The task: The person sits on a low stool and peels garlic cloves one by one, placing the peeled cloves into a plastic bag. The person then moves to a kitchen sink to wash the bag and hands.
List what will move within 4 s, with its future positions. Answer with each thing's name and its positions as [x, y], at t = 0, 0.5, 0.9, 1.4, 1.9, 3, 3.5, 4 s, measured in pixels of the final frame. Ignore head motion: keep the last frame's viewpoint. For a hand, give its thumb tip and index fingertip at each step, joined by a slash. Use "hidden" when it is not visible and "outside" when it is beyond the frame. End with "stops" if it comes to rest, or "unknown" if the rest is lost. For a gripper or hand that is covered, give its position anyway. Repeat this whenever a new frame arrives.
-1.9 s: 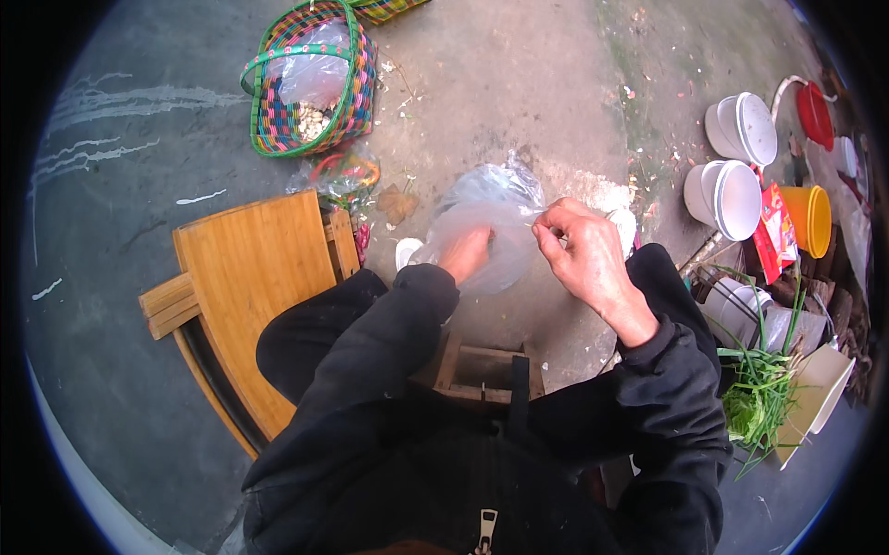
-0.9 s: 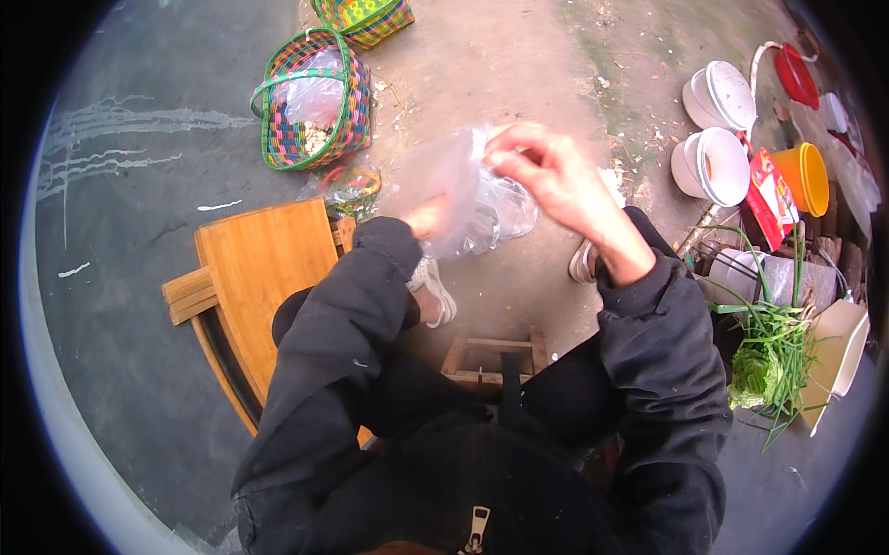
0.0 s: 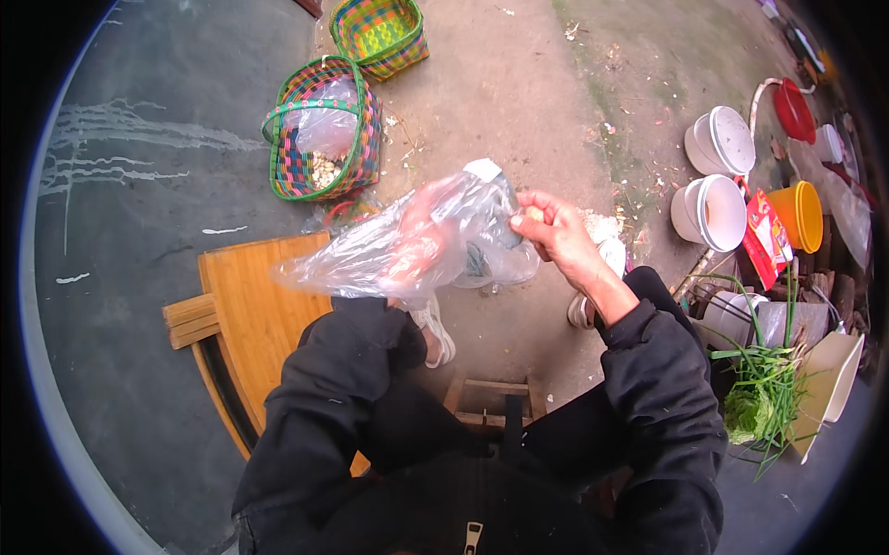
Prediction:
clear crinkled plastic bag: [410, 243] [434, 233] [432, 229] [442, 241] [441, 254] [498, 199] [471, 161] [471, 161]
wooden toothpick: hidden hidden [530, 189] [534, 188] [519, 214] [556, 203] [523, 200] hidden
grey raw shrimp: [503, 194] [489, 191] [490, 205] [509, 224] hidden hidden [473, 202] [491, 208]
left hand: [459, 219]/[467, 192] [474, 161]/[493, 167] [465, 179]/[487, 183] [481, 228]/[496, 224] [483, 244]/[501, 246] [441, 218]/[446, 215] [473, 207]/[475, 184] [482, 203]/[492, 201]
right hand: [512, 221]/[508, 209] [496, 193]/[498, 196] [510, 192]/[515, 201] [510, 189]/[514, 199] [499, 223]/[505, 229] [533, 197]/[533, 200] [492, 200]/[489, 204] [501, 201]/[492, 218]

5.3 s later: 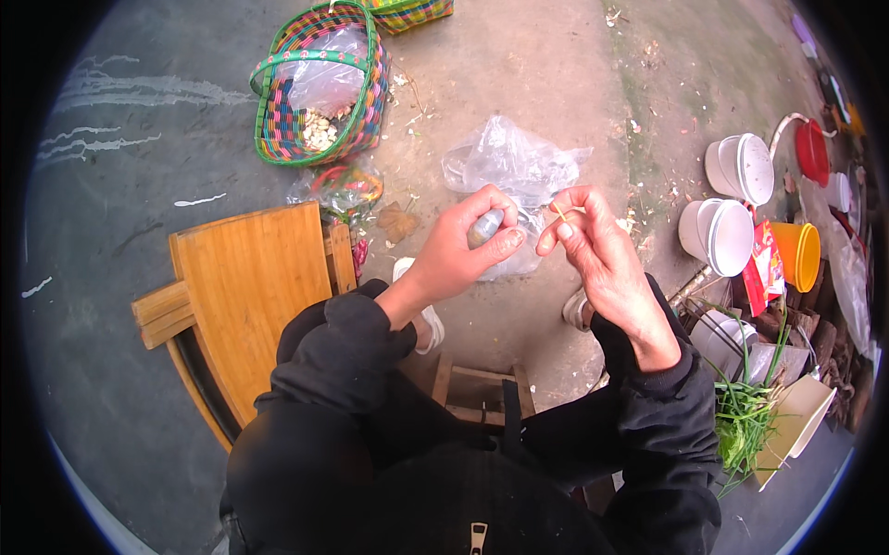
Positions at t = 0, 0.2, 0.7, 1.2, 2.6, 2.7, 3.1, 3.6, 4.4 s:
wooden toothpick: [557, 211] [542, 215] [514, 242] [512, 246] [524, 238] [523, 238] [527, 221] [536, 223] [566, 211]
grey raw shrimp: [485, 228] [487, 230] [490, 236] [498, 244] stops
left hand: [519, 234]/[514, 226] [519, 236]/[512, 230] [516, 232]/[502, 222] [517, 240]/[504, 225] [520, 253]/[512, 238] [519, 251]/[511, 237] [524, 253]/[513, 233] [520, 255]/[512, 234] [516, 247]/[507, 230]
right hand: [561, 224]/[547, 218] [554, 225]/[548, 218] [536, 255]/[532, 245] [530, 261]/[525, 248] [533, 246]/[528, 246] [531, 249]/[527, 247] [532, 235]/[528, 218] [535, 229]/[527, 240] [565, 220]/[561, 227]

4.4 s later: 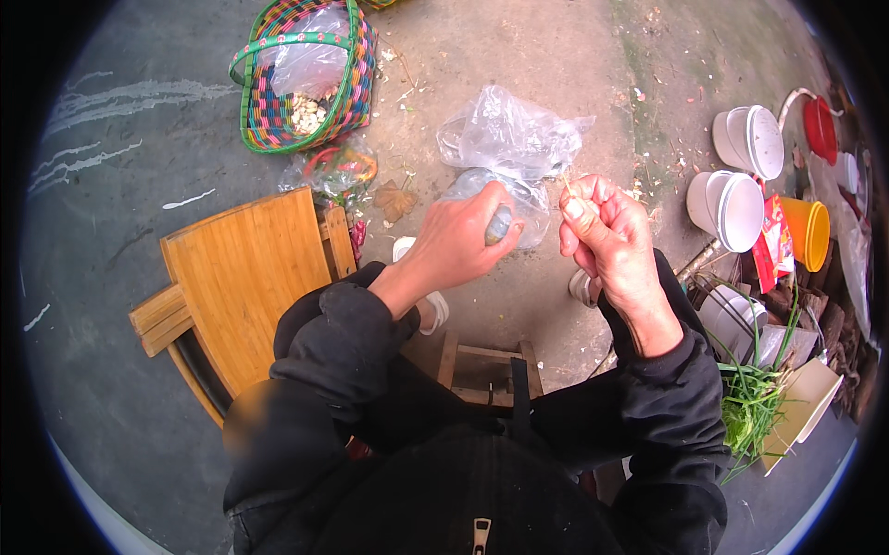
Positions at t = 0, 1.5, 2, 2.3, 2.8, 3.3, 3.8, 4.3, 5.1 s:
clear crinkled plastic bag: [510, 135] [528, 140] [515, 150] [516, 148] [509, 158] [525, 159] [524, 150] stops
grey raw shrimp: hidden hidden hidden hidden hidden hidden hidden [539, 239] [522, 203]
left hand: [516, 227]/[505, 209] [488, 126]/[494, 130] [544, 162]/[544, 163] [548, 158]/[549, 157] [538, 164]/[540, 157] [514, 151]/[512, 143] [481, 166]/[477, 168] [528, 253]/[517, 203] [541, 228]/[554, 185]
right hand: [568, 199]/[564, 206] [610, 208]/[609, 213] [563, 171]/[561, 169] [571, 156]/[570, 154] [557, 165]/[554, 163] [575, 168]/[573, 167] [560, 153]/[557, 144] [542, 256]/[546, 232] [567, 210]/[561, 178]

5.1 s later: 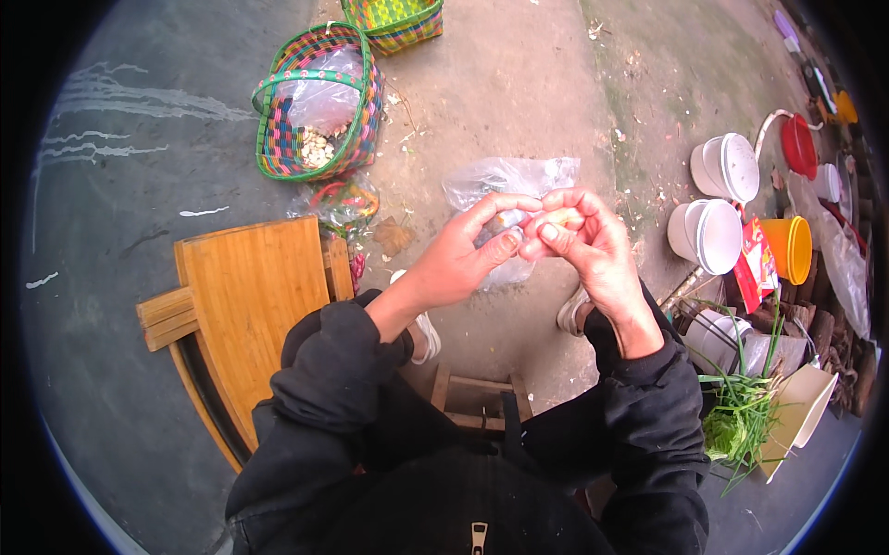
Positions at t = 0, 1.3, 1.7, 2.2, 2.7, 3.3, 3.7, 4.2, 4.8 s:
grey raw shrimp: [508, 222] [494, 237] [499, 238] [498, 226] [505, 229] [502, 223] [509, 235] [510, 234] [498, 236]
left hand: [524, 240]/[536, 208] [515, 258]/[508, 219] [518, 253]/[512, 223] [515, 239]/[517, 211] [520, 235]/[523, 225] [522, 229]/[520, 220] [526, 244]/[522, 238] [529, 244]/[519, 225] [506, 249]/[502, 224]
right hand: [547, 227]/[542, 202] [516, 254]/[513, 245] [518, 245]/[517, 237] [513, 238]/[511, 238] [527, 229]/[519, 237] [528, 229]/[526, 222] [535, 223]/[524, 232] [535, 225]/[533, 216] [519, 221]/[517, 225]

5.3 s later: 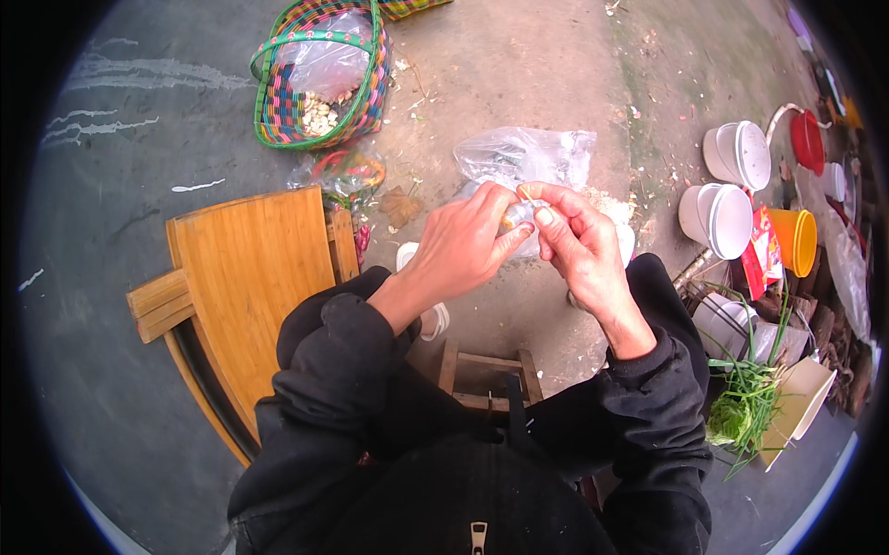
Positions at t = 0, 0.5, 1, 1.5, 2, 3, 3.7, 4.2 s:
wooden toothpick: [528, 200] [548, 197] [559, 193] [575, 189] [588, 187] [533, 163] [619, 131] [693, 178]
grey raw shrimp: [518, 215] [521, 216] [529, 221] [528, 221] [524, 217] [478, 199] [466, 206] [482, 209]
left hand: [527, 232]/[511, 205] [531, 230]/[519, 204] [537, 239]/[527, 209] [535, 233]/[527, 212] [533, 229]/[522, 206] [486, 204]/[465, 188] [475, 212]/[457, 195] [488, 218]/[472, 200]
right hand: [536, 214]/[523, 196] [550, 204]/[547, 204] [560, 197]/[554, 205] [576, 194]/[570, 200] [588, 195]/[582, 199] [545, 163]/[546, 163] [629, 138]/[629, 136] [699, 185]/[701, 179]

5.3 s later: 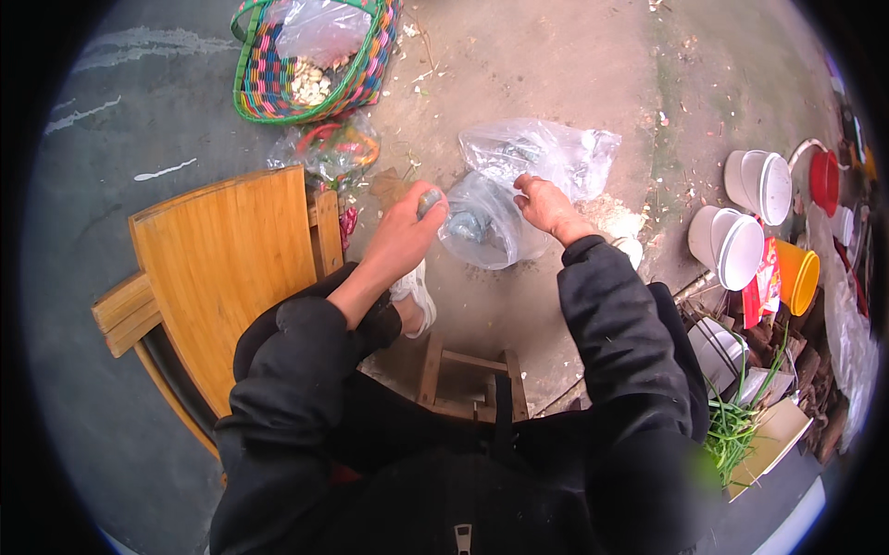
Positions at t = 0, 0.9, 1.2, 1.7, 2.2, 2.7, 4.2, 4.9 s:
clear bluish plastic bag: [486, 222] [496, 210] [503, 209] [500, 218] [510, 213] [518, 225] [730, 367] hidden
grey raw shrimp: hidden hidden hidden hidden [553, 147] [539, 227] hidden hidden
left hand: [438, 208]/[434, 205] [448, 192]/[441, 189] [475, 206]/[468, 190] [469, 209]/[466, 208] [488, 204]/[485, 199] [498, 190]/[498, 192] [602, 254]/[591, 246] unknown
right hand: [521, 198]/[517, 189] [544, 220]/[550, 211] [538, 221]/[543, 220] [533, 168]/[529, 158] [549, 157]/[554, 155] [550, 248]/[553, 237] [677, 349]/[671, 343] outside

